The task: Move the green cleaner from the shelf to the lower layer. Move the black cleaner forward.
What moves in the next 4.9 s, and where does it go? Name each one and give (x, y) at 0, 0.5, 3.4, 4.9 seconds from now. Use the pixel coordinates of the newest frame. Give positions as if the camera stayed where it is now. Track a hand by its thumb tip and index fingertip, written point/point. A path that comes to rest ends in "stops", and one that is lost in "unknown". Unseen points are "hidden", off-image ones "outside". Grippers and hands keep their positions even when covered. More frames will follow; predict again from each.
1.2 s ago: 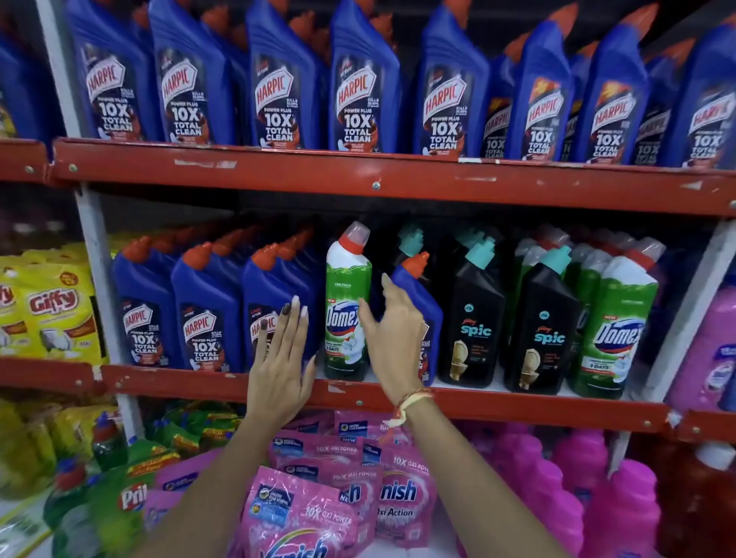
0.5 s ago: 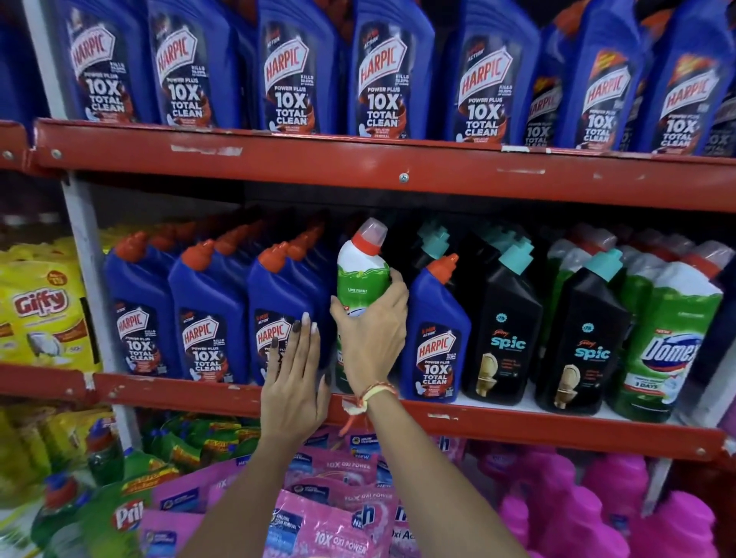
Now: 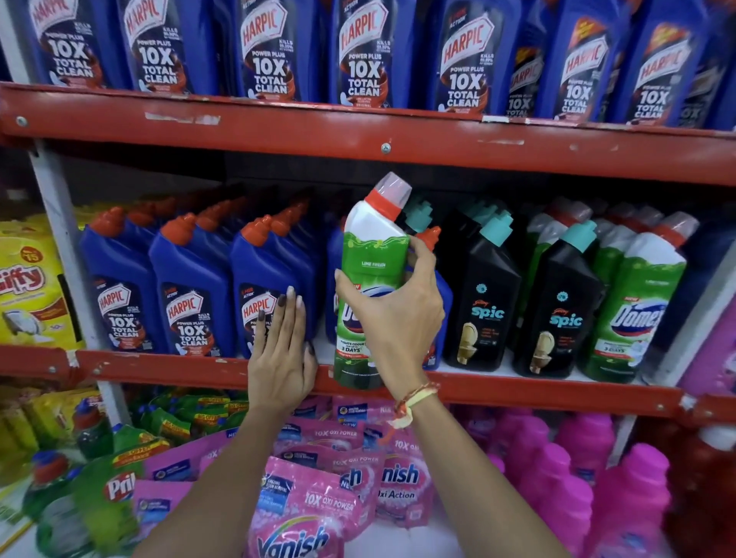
green Domex cleaner bottle: (370, 288) (405, 402) (410, 488) (410, 488)
black Spic cleaner bottle: (559, 306) (559, 306) (559, 306) (493, 292)
right hand: (338, 269)/(404, 237) (371, 386)/(432, 350) (338, 291)/(400, 274) (456, 305)/(528, 302)

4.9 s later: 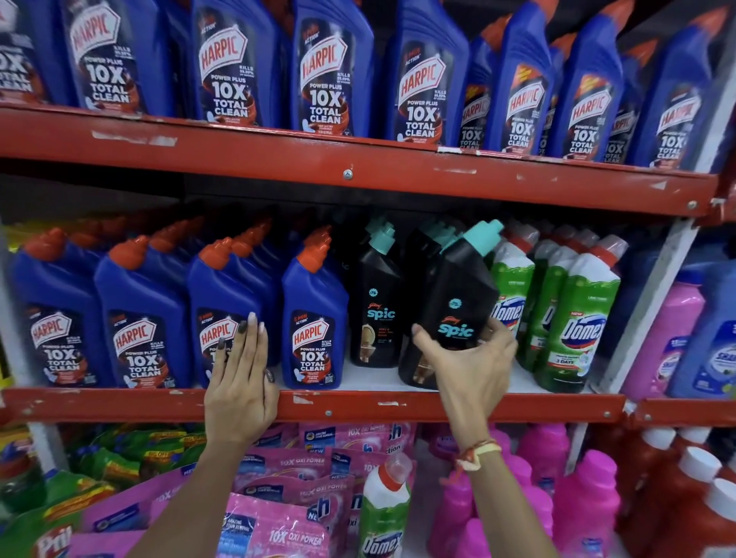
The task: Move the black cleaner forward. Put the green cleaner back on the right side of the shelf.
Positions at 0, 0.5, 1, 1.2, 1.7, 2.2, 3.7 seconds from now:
green Domex cleaner bottle: (384, 518) (384, 518) (384, 518) (384, 518) (382, 526) (383, 522) (514, 314)
black Spic cleaner bottle: (453, 311) (381, 317) stops
right hand: (419, 325)/(486, 319) (353, 332)/(417, 319) (353, 331)/(416, 319) (361, 339)/(415, 324) (363, 498)/(412, 469) (360, 535)/(400, 519) (491, 306)/(537, 309)

